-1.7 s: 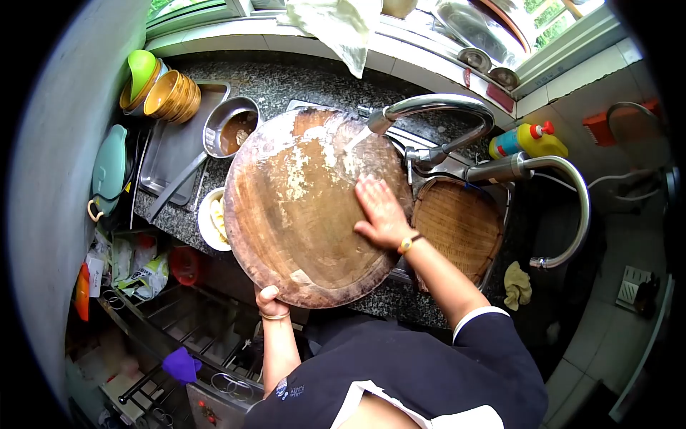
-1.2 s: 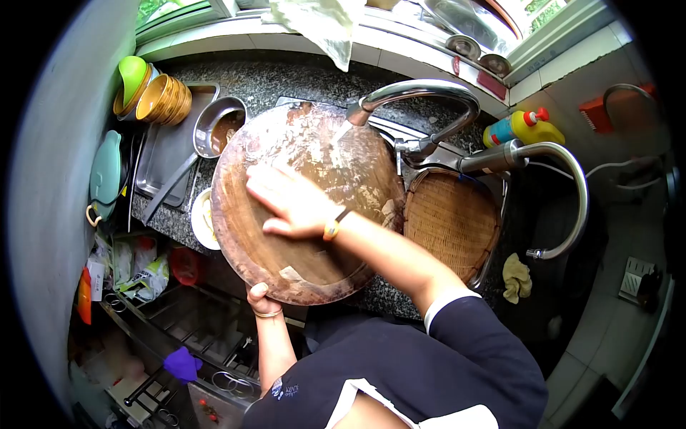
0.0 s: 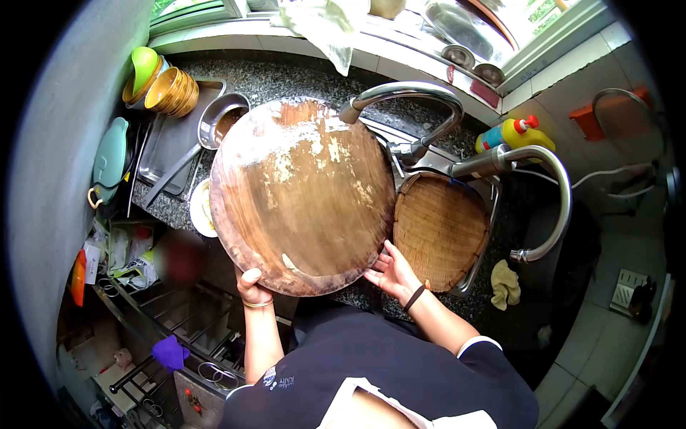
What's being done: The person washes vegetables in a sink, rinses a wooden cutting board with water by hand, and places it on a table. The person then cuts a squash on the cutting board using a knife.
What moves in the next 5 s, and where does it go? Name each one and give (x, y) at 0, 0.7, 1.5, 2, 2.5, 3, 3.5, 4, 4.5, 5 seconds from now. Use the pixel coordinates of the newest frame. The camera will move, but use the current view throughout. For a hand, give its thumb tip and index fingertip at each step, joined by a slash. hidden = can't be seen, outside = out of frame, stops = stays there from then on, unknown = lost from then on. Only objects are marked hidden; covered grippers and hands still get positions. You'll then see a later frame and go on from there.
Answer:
round wooden cutting board: (302, 197) (276, 162) (275, 273) (227, 391) outside outside (268, 425) outside stops
cleaver with reddish handle: hidden hidden hidden (345, 227) (345, 227) (345, 227) (345, 227) (357, 193) (374, 177) (370, 168)
left hand: (255, 275)/(248, 238) (300, 348)/(243, 290) (262, 376)/(216, 341) outside outside outside outside outside (340, 229)/(330, 215) (346, 219)/(339, 199)
right hand: (386, 241)/(373, 253) (353, 261)/(345, 274) (340, 319)/(324, 307) (265, 391)/(261, 384) outside (260, 428)/(259, 412) (267, 320)/(275, 315) (350, 230)/(365, 210) (387, 228)/(393, 212) (393, 222)/(395, 205)

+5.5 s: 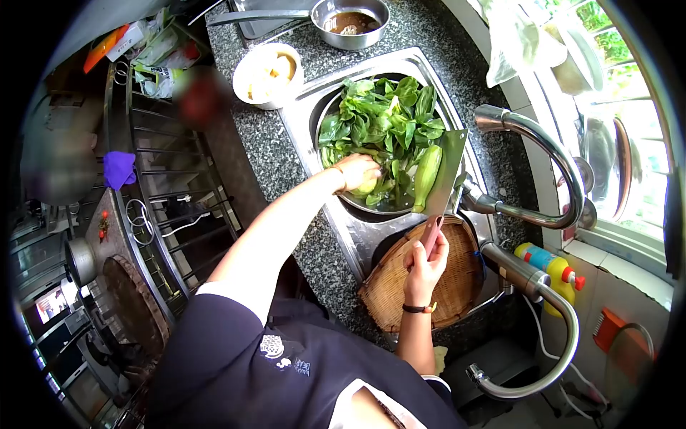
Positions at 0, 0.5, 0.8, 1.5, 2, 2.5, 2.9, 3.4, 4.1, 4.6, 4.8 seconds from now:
round striped green squash: (363, 181) (362, 179) (363, 181) (369, 188) (376, 183) (372, 187) (373, 187) (374, 188) (373, 186) (387, 189) (391, 188)
left hand: (377, 175)/(377, 169) (377, 173)/(377, 170) (371, 191)/(375, 170) (371, 189)/(379, 169) (386, 203)/(382, 165) (380, 172)/(378, 165) (366, 196)/(381, 166) (372, 197)/(377, 165) (367, 188)/(366, 167) (379, 202)/(390, 176) (379, 202)/(401, 179)

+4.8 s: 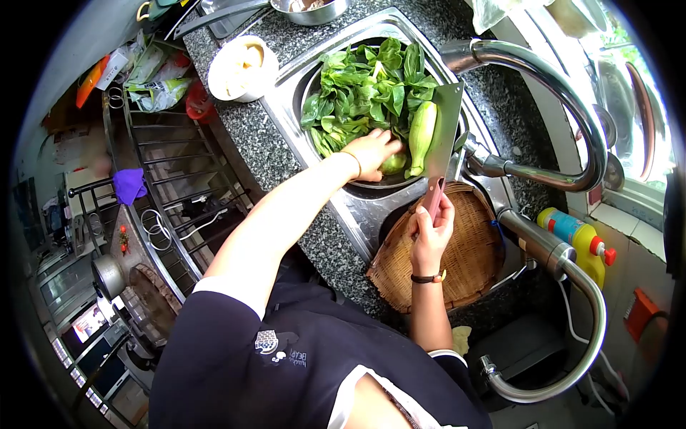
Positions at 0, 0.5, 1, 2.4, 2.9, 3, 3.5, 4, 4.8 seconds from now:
round striped green squash: (391, 160) (382, 158) (382, 159) (373, 161) (371, 162) (371, 162) (375, 162) stops
left hand: (378, 176)/(399, 148) (395, 159)/(391, 148) (395, 161)/(386, 151) (377, 170)/(389, 149) (379, 144)/(390, 148) (377, 142)/(386, 146) (391, 172)/(380, 151) (369, 143)/(373, 137) (387, 146)/(371, 142)

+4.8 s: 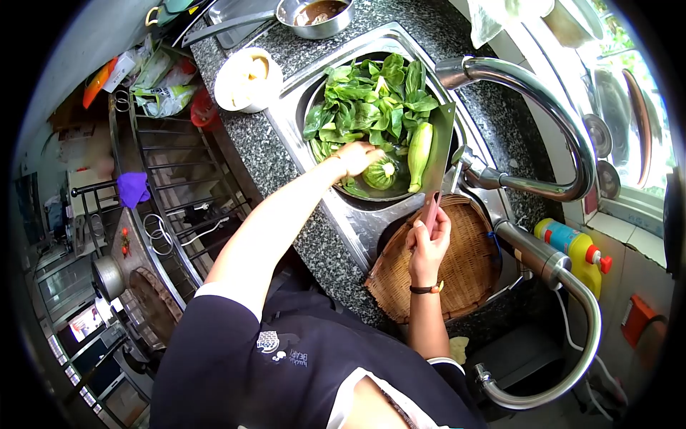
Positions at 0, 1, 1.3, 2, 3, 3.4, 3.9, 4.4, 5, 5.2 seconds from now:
cleaver with reddish handle: (439, 154) (428, 170) (432, 194) (396, 208) (128, 318) (137, 301) stops
round striped green squash: (378, 173) (360, 161) (351, 155) (332, 156) (152, 326) stops
long pale green squash: (419, 154) (396, 174) (403, 195) (363, 218) (134, 330) (140, 312) (137, 312) stops
left hand: (387, 159)/(371, 155) (362, 157)/(373, 79) (354, 179)/(355, 134) (332, 190)/(317, 145) (152, 329)/(143, 334) (143, 329)/(136, 331) (93, 324)/(86, 321) (83, 328)/(81, 326) (137, 343)/(138, 342) (146, 343)/(146, 342)
right hand: (419, 220)/(431, 208) (397, 253)/(417, 235) (400, 266)/(420, 251) (389, 271)/(411, 248) (140, 316)/(139, 309) (147, 294)/(145, 284) (134, 295)/(131, 286) (119, 283)/(116, 276) (118, 277)/(114, 267) (124, 283)/(120, 273)

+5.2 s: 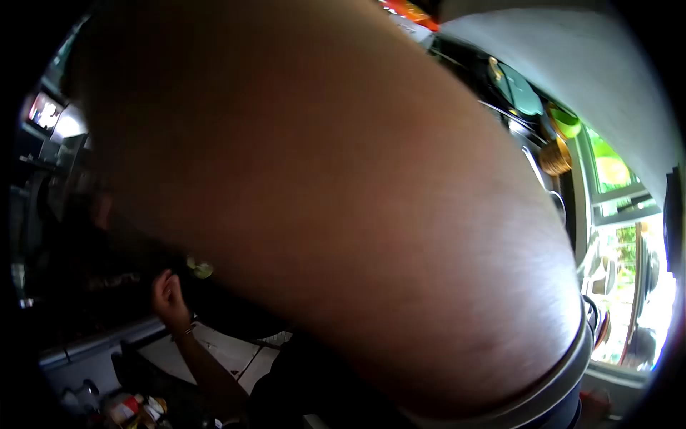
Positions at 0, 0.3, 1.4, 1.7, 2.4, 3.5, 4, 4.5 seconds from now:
cleaver with reddish handle: (249, 220) (249, 220) (237, 249) (242, 251) (239, 214) (242, 288) (247, 287) (244, 203)
long pale green squash: (239, 235) (239, 235) (257, 258) (255, 257) (232, 276) (267, 281) (272, 276) (272, 276)
left hand: (180, 277)/(175, 271) (228, 263)/(220, 254) (263, 258)/(226, 254) (263, 259)/(225, 253) (233, 286)/(212, 279) (243, 305)/(237, 303) (253, 296)/(247, 294) (241, 272)/(236, 268)
right hand: (295, 198)/(284, 175) (298, 220)/(286, 195) (280, 259)/(282, 247) (285, 257)/(288, 250) (275, 226)/(271, 223) (305, 269)/(265, 276) (309, 269)/(269, 278) (291, 225)/(271, 190)

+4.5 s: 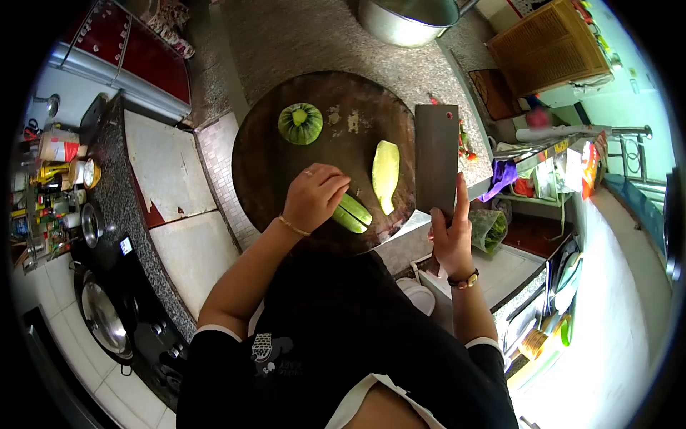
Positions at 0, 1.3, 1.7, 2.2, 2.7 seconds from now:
cleaver with reddish handle: (436, 163) (434, 170) (447, 193) (403, 142) hidden
pale green squash half: (385, 175) (390, 174) (389, 175) (371, 161) hidden
left hand: (343, 188)/(347, 181) (372, 172)/(401, 167) (370, 184)/(384, 167) (358, 194)/(378, 180) (425, 232)/(433, 237)
right hand: (433, 216)/(455, 179) (420, 221)/(450, 193) (439, 234)/(460, 209) (388, 190)/(398, 169) (434, 338)/(446, 335)

